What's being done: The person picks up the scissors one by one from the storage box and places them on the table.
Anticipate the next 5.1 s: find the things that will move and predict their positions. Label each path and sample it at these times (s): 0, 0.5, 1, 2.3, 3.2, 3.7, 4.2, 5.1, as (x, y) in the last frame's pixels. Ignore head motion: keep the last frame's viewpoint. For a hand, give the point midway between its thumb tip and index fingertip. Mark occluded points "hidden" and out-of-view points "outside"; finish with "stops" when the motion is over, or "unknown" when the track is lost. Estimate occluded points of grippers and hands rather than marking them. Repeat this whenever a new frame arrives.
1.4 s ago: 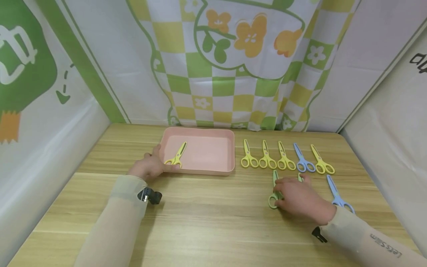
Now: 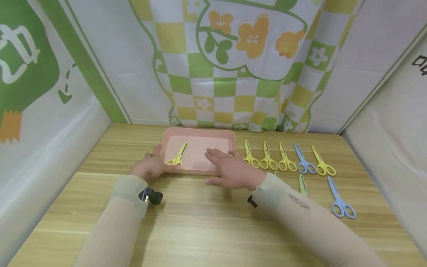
yellow scissors: (179, 156) (179, 156) (179, 156) (182, 156) (200, 155) (202, 156) stops
right hand: (201, 165) (177, 169) (169, 172) (173, 173) (194, 168) (203, 153) (204, 159) (209, 159)

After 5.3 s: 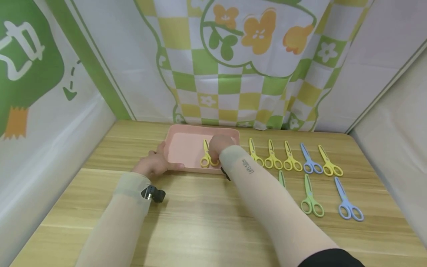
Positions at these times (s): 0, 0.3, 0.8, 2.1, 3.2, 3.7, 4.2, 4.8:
yellow scissors: (207, 155) (207, 154) (205, 149) (254, 190) (252, 197) (254, 190) stops
right hand: (213, 157) (213, 155) (212, 148) (263, 191) (249, 207) (250, 198) (250, 195) unknown

